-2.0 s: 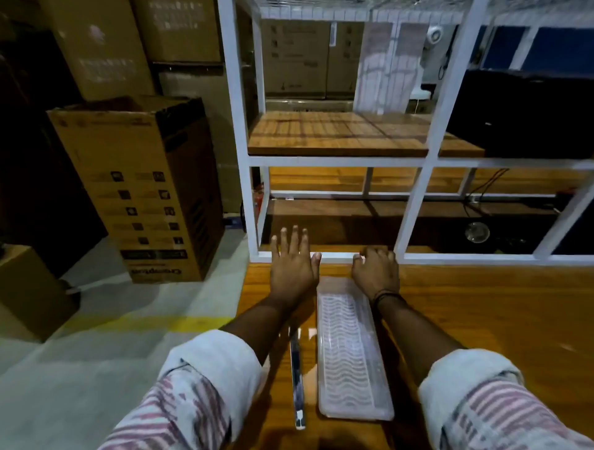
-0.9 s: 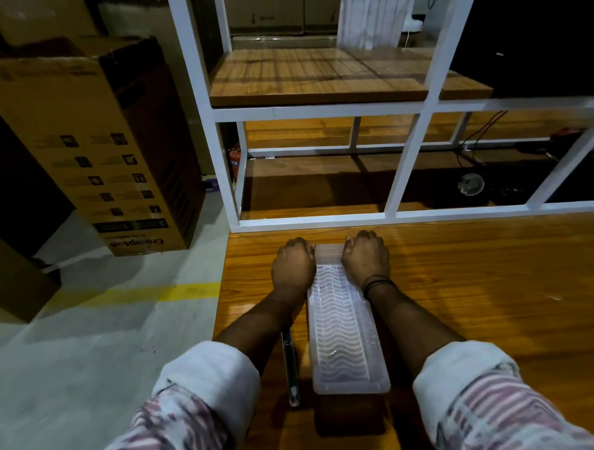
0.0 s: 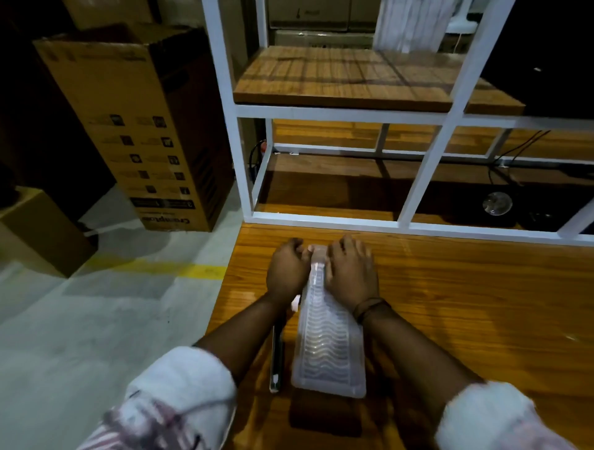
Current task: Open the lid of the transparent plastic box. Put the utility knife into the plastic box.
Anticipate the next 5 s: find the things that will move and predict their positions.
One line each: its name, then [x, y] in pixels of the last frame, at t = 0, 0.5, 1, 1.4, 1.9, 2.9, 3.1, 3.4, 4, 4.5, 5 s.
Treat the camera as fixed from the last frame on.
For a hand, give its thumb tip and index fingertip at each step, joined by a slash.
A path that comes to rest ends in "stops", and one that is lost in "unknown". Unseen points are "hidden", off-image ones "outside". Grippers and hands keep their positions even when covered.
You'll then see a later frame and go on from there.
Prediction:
clear plastic lid: [329, 322] [329, 310] [330, 309] [360, 309] [396, 329] stops
metal utility knife: [278, 351] [278, 351] [278, 351] [278, 351] [278, 351] [276, 332] [276, 333] [277, 325] [316, 304] [322, 305] [321, 307]
left hand: [310, 246]/[304, 242] [286, 322]/[307, 335] [290, 318]/[310, 335] [306, 337]/[308, 330] [291, 343]/[300, 337] [283, 334]/[265, 331] [283, 334]/[271, 331] [283, 318]/[274, 319] [327, 361]/[315, 306] [327, 377]/[321, 305] [326, 368]/[319, 301]
right hand: [329, 264]/[334, 255] [278, 367]/[309, 309] [285, 360]/[308, 299] [355, 321]/[360, 264] [407, 356]/[412, 335] [321, 331]/[315, 303] [308, 329]/[302, 305] [299, 313]/[299, 299] [322, 285]/[317, 283] [328, 284]/[322, 275] [325, 297]/[326, 278]

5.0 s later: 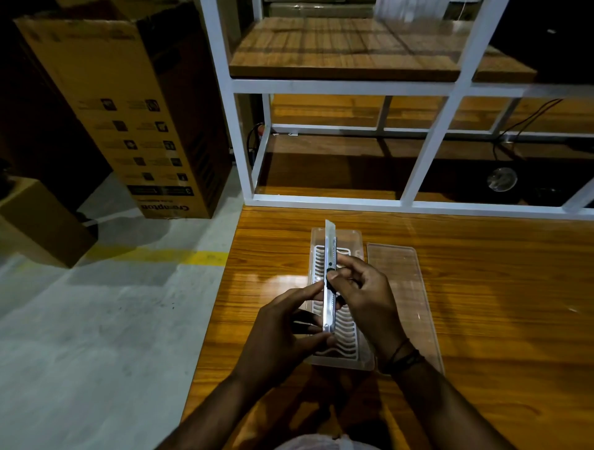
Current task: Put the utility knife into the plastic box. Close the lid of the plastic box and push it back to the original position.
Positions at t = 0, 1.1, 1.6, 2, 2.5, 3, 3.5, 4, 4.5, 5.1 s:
clear plastic lid: [402, 306] [402, 306] [402, 306] [402, 306] [402, 306] [399, 306] [402, 305] [376, 291] [338, 294] [335, 293]
metal utility knife: [329, 282] [330, 281] [334, 286] [329, 290] stops
left hand: [334, 342]/[327, 277] [332, 333]/[330, 277] [316, 320]/[304, 277] [313, 321]/[302, 281] [313, 320]/[302, 282] [314, 319]/[303, 281] [315, 319]/[303, 281] [316, 320]/[305, 282] [303, 318]/[307, 302] [316, 305]/[306, 285]
right hand: [333, 273]/[333, 255] [333, 301]/[331, 277] [332, 303]/[329, 283] [328, 313]/[326, 288] [329, 312]/[331, 299] [379, 291]/[415, 287] [390, 313]/[418, 295] [362, 286]/[357, 266] [327, 308]/[342, 270] [352, 298]/[356, 270]

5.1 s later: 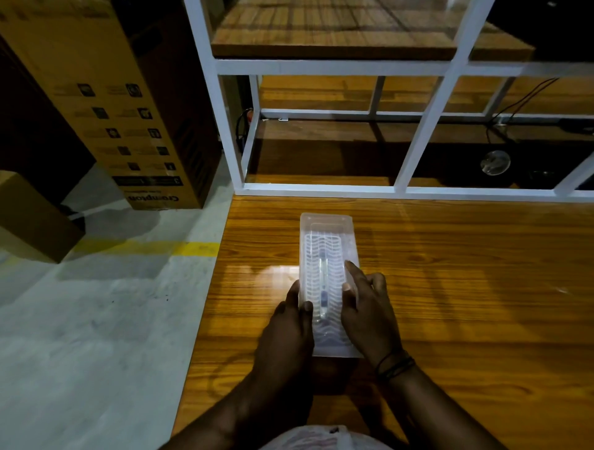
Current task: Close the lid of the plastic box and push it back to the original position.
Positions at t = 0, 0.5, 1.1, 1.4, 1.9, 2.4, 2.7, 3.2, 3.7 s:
clear plastic lid: [329, 283] [331, 276] [331, 275] [328, 276] [326, 282] [323, 282] [325, 283] [325, 285] [318, 290]
left hand: [311, 296]/[300, 275] [310, 271]/[309, 265] [303, 200]/[302, 217] [304, 202]/[306, 221] [296, 218]/[299, 246] [295, 251]/[296, 268] [296, 253]/[297, 269] [299, 251]/[297, 271] [293, 252]/[291, 270]
right hand: [346, 287]/[350, 259] [349, 262]/[352, 243] [344, 200]/[346, 212] [342, 200]/[344, 214] [348, 221]/[350, 228] [348, 246]/[347, 263] [348, 247]/[348, 261] [341, 254]/[347, 240] [331, 259]/[336, 245]

